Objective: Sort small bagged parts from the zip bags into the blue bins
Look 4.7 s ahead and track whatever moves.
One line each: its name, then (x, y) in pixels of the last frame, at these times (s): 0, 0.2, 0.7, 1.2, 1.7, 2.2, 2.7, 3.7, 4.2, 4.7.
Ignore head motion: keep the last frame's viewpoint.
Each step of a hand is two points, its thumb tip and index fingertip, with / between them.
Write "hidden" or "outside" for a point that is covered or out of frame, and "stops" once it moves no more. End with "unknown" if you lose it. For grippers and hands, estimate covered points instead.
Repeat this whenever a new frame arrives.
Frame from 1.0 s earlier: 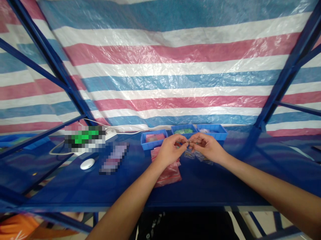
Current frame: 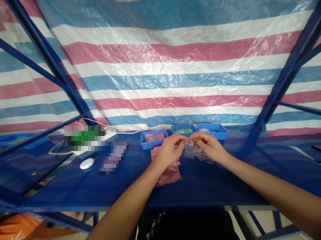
small clear parts bag: (190, 144) (189, 143) (189, 142) (202, 128) (205, 129) (204, 131) (204, 131) hidden hidden hidden
pink zip bag: (169, 174) (169, 174) (169, 174) (169, 174) (169, 174) (169, 174) (170, 170) (192, 146) (189, 139) (190, 138)
left hand: (184, 143)/(190, 142) (186, 143)/(190, 141) (188, 144)/(186, 142) (185, 142)/(185, 133) (174, 138)/(177, 132) (172, 139)/(176, 136) (176, 138)/(179, 137) (188, 142)/(188, 139) (185, 138)/(184, 136) (188, 140)/(186, 139)
right hand: (194, 140)/(190, 140) (192, 141)/(190, 139) (191, 144)/(192, 139) (205, 127)/(203, 127) (209, 131)/(204, 131) (183, 169)/(173, 163) (182, 165)/(177, 164) (196, 138)/(196, 127) (195, 139)/(196, 137) (193, 140)/(191, 136)

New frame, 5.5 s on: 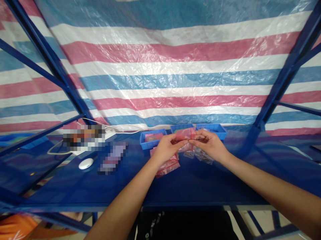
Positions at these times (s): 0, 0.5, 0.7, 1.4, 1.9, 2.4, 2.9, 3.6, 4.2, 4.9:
pink zip bag: (186, 139) (187, 138) (187, 137) (189, 137) (187, 134) (188, 135) (189, 136) (168, 125) (157, 135) (156, 133)
left hand: (188, 143)/(188, 139) (188, 140)/(186, 139) (187, 140)/(185, 138) (180, 138)/(184, 137) (178, 137)/(183, 135) (184, 139)/(180, 132) (179, 137)/(183, 137) (168, 131)/(167, 126) (154, 135)/(157, 131) (155, 129)/(154, 129)
right hand: (191, 143)/(191, 137) (192, 141)/(193, 137) (192, 140)/(193, 135) (198, 137)/(195, 136) (198, 135)/(193, 135) (194, 137)/(198, 132) (197, 137)/(194, 135) (193, 140)/(188, 137) (191, 144)/(186, 143) (190, 146)/(186, 144)

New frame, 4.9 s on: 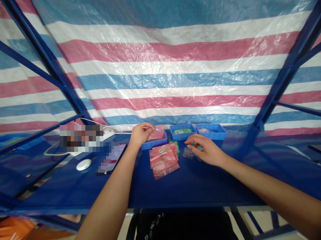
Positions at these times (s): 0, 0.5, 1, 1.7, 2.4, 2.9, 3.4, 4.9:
small clear parts bag: (188, 153) (188, 153) (189, 152) (188, 151) (186, 144) stops
left hand: (155, 129)/(153, 129) (154, 133)/(154, 133) (159, 135)/(158, 139) (161, 134)/(157, 141) (188, 147)/(190, 142) (186, 142)/(188, 139) (185, 148)/(188, 137) (185, 147)/(189, 138)
right hand: (190, 147)/(185, 145) (190, 148)/(185, 146) (188, 158)/(184, 148) (191, 153)/(185, 151) (191, 146)/(185, 141) (189, 145)/(188, 139) (189, 146)/(188, 137) (189, 147)/(188, 140)

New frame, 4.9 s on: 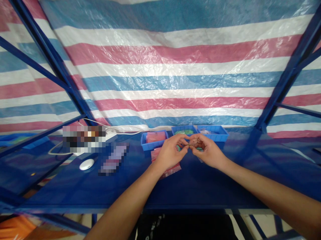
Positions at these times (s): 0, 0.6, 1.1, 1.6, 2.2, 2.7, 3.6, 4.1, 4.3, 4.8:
left hand: (187, 148)/(191, 140) (189, 150)/(194, 148) (188, 147)/(190, 146) (188, 149)/(190, 144) (186, 145)/(191, 147) (186, 145)/(190, 142) (189, 145)/(190, 144) stops
right hand: (191, 148)/(190, 141) (192, 151)/(188, 143) (192, 148)/(191, 146) (191, 148)/(192, 146) (193, 145)/(192, 147) (193, 144)/(188, 143) (190, 146)/(189, 144) stops

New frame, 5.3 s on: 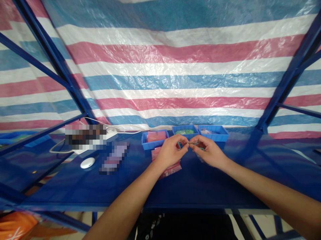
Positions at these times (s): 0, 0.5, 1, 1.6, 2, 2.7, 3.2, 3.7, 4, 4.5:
small clear parts bag: (190, 143) (190, 142) (202, 133) (204, 132) (205, 132) (205, 133) (205, 133) (205, 133) hidden hidden
green zip bag: hidden hidden hidden hidden (178, 149) (178, 149) (178, 150) (179, 149) (184, 140) (186, 141)
left hand: (188, 146)/(189, 146) (189, 145)/(189, 138) (187, 148)/(188, 149) (182, 149)/(185, 143) (177, 147)/(184, 145) (175, 142)/(181, 140) (180, 151)/(183, 147) (181, 152)/(186, 148) (184, 144)/(192, 133) (186, 144)/(188, 133)
right hand: (191, 146)/(190, 145) (192, 144)/(193, 143) (199, 135)/(199, 133) (204, 133)/(203, 132) (198, 139)/(195, 138) (191, 152)/(187, 150) (191, 152)/(186, 150) (190, 152)/(186, 150) (189, 150)/(187, 139) (191, 145)/(191, 140)

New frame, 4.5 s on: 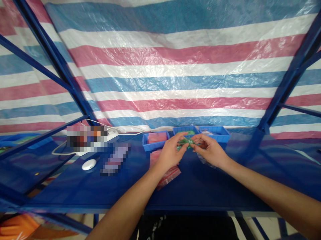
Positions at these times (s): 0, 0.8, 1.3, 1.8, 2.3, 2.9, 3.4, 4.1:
left hand: (187, 145)/(189, 134) (191, 148)/(192, 140) (191, 146)/(188, 139) (190, 146)/(187, 138) (188, 145)/(186, 137) (189, 143)/(188, 145) stops

